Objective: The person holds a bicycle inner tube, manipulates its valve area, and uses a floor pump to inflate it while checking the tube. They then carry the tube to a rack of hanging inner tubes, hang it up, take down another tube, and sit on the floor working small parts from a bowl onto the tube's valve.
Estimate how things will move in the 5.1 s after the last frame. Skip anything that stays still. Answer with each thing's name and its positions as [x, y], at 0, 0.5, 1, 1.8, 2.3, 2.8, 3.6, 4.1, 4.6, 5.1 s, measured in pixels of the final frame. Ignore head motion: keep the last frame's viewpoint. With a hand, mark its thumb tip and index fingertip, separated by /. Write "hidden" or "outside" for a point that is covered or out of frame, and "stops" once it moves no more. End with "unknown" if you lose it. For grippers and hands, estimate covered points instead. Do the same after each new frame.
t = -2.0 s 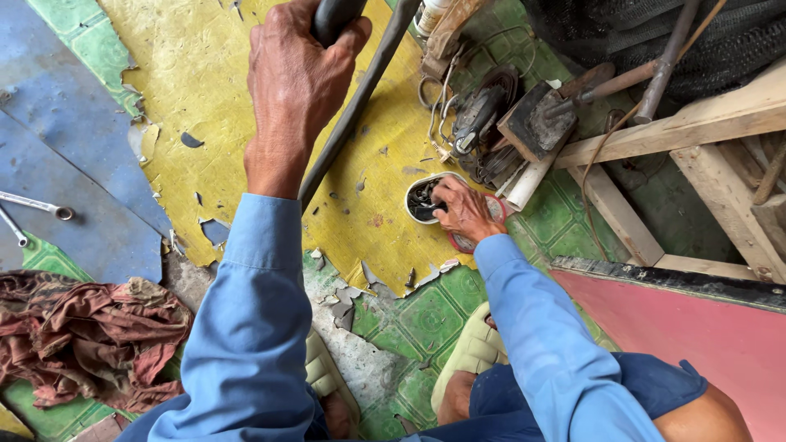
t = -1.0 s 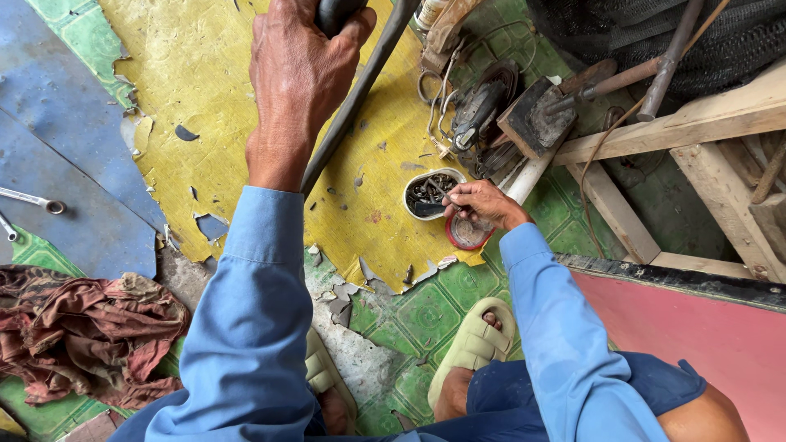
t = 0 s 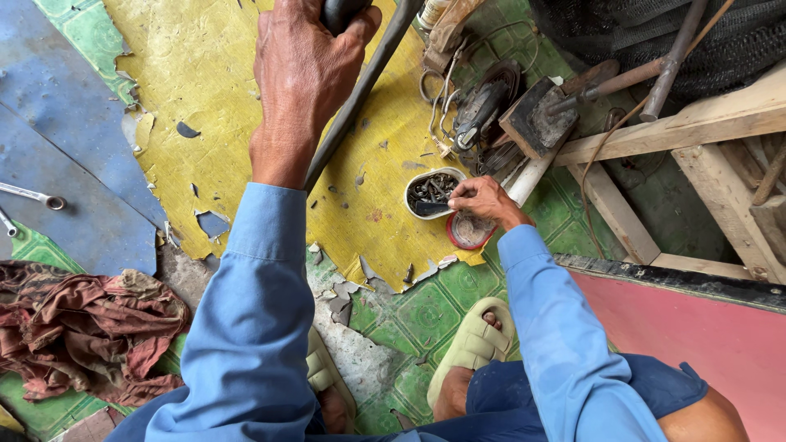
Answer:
right hand: [448, 204]/[449, 201] [451, 190]/[448, 183] [441, 202]/[439, 201] [448, 209]/[431, 213] [434, 209]/[421, 208] [437, 207]/[417, 207] [419, 210]/[423, 205] [452, 193]/[451, 196] [442, 205]/[429, 207] [426, 211]/[422, 208]

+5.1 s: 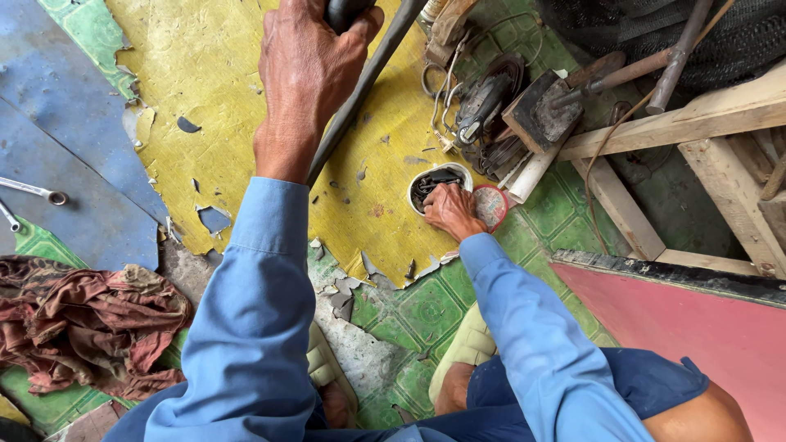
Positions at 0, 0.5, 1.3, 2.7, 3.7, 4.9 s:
black rubber inner tube: [366, 81] [362, 82] [356, 30] [366, 40] [360, 45] [315, 66]
small metal valve core: hidden hidden [437, 192] [407, 54] [399, 60] hidden
left hand: [373, 10]/outside [376, 37]/[344, 5] [322, 32]/[308, 34] [369, 33]/[392, 63] [386, 46]/[391, 56] [329, 23]/[331, 27]
right hand: [428, 207]/[424, 204] [428, 204]/[425, 202] [429, 197]/[430, 196] [416, 59]/[423, 29] [412, 62]/[410, 54] [398, 269]/[410, 255]

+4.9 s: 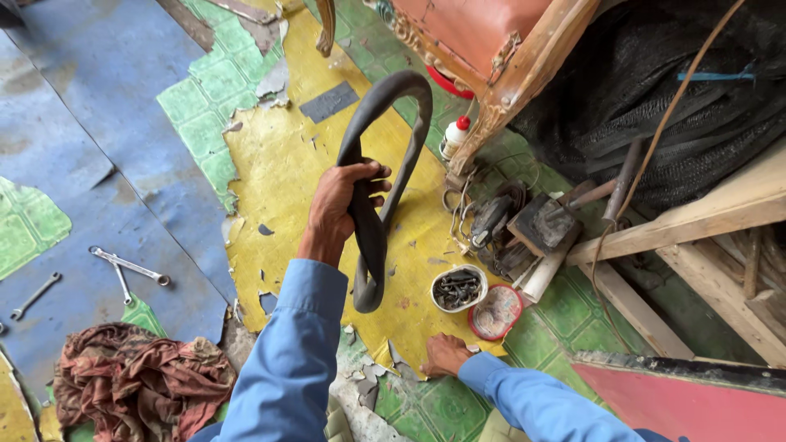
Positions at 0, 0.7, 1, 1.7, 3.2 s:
black rubber inner tube: [362, 190] [369, 184] [378, 187] [377, 193] [385, 195]
small dark valve tool: [426, 367] [432, 200] [436, 200] [438, 198] [424, 200]
left hand: [374, 164]/[375, 167] [381, 177]/[388, 177] [392, 183]/[400, 187] [394, 185]/[403, 187] [406, 192]/[405, 197]
right hand: [424, 369]/[436, 355] [424, 201]/[426, 196] [426, 204]/[423, 191] [426, 200]/[425, 187] [420, 193]/[423, 204]

